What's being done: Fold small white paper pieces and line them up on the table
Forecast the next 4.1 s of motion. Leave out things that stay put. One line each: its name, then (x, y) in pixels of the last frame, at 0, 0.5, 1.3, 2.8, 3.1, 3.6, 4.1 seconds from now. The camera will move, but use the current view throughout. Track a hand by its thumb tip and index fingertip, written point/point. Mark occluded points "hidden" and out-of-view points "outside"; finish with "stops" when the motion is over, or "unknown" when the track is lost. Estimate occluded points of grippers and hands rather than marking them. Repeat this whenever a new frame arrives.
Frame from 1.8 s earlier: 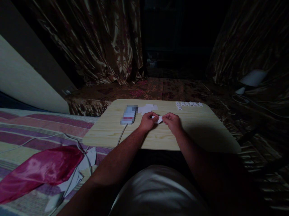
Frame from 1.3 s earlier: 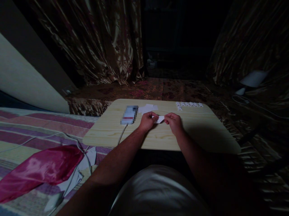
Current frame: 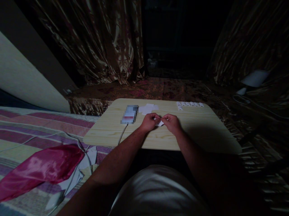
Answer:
small white folded paper: (160, 123) (161, 121) (161, 119) (162, 119) (162, 118) (159, 113) (155, 114)
right hand: (162, 119)/(162, 120) (164, 118)/(164, 119) (167, 115)/(168, 116) (166, 114)/(167, 115) (166, 114)/(167, 115) (161, 119)/(163, 117) (157, 124)/(160, 116)

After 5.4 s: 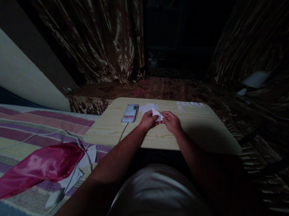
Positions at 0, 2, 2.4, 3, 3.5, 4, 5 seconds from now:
small white folded paper: (158, 115) (160, 116) (163, 118) (162, 119) (156, 109) (161, 112) (163, 117)
left hand: (160, 116)/(159, 114) (158, 113)/(158, 115) (154, 108)/(158, 113) (161, 119)/(160, 118) (159, 112)/(158, 112) (160, 113)/(158, 113) (162, 116)/(161, 114)
right hand: (163, 118)/(161, 114) (165, 116)/(165, 116) (166, 115)/(165, 116) (163, 117)/(164, 118) (158, 110)/(158, 109) (164, 112)/(164, 113) (164, 117)/(163, 117)

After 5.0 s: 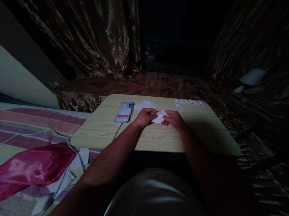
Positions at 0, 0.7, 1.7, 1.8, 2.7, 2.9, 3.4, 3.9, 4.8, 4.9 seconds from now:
right hand: (162, 117)/(161, 116) (164, 117)/(162, 117) (163, 115)/(164, 116) (162, 115)/(164, 117) (165, 112)/(164, 116) (165, 112)/(165, 116) (164, 113)/(165, 115) (162, 114)/(164, 116) stops

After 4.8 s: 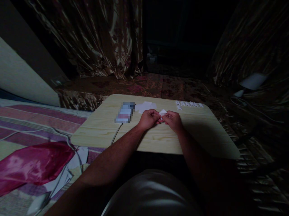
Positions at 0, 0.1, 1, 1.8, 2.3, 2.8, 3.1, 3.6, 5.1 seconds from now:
left hand: (163, 116)/(160, 116) (163, 116)/(160, 116) (162, 115)/(160, 116) (161, 114)/(160, 116) (157, 112)/(157, 114) (159, 114)/(159, 114) (159, 115)/(159, 115) (160, 114)/(160, 114) (159, 112)/(158, 109)
right hand: (162, 117)/(165, 119) (162, 117)/(164, 119) (161, 117)/(163, 119) (160, 118)/(160, 118) (160, 116)/(164, 115) (162, 115)/(161, 113) (162, 115)/(161, 114) (162, 115)/(160, 115) (161, 114)/(164, 112)

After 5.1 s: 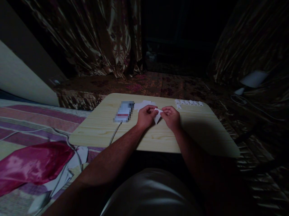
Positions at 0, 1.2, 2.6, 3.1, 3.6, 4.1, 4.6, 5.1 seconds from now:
small white folded paper: (158, 116) (158, 116) (157, 117) (157, 117) (157, 118) (156, 119) (159, 122) (159, 123)
left hand: (159, 111)/(157, 108) (159, 112)/(158, 110) (161, 113)/(158, 112) (159, 111)/(156, 112) (159, 112)/(157, 112) (158, 112)/(157, 113) (160, 116)/(157, 118) (161, 118)/(157, 120)
right hand: (160, 112)/(163, 110) (162, 112)/(162, 113) (162, 112)/(161, 114) (162, 113)/(161, 114) (162, 113)/(161, 114) (161, 114)/(161, 115) (161, 115)/(162, 117) (162, 116)/(162, 117)

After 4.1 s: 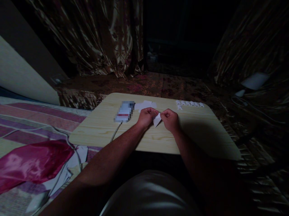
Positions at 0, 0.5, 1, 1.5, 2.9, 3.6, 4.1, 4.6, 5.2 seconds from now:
small white folded paper: (157, 119) (159, 123) (160, 124) (162, 124) (161, 123) (162, 122) (163, 121) (164, 121) (160, 117)
left hand: (159, 113)/(157, 113) (161, 116)/(158, 118) (162, 118)/(157, 121) (162, 120)/(158, 122) (160, 117)/(157, 120) (161, 116)/(157, 119) (163, 118)/(158, 121) (163, 119)/(158, 123) (159, 114)/(156, 115)

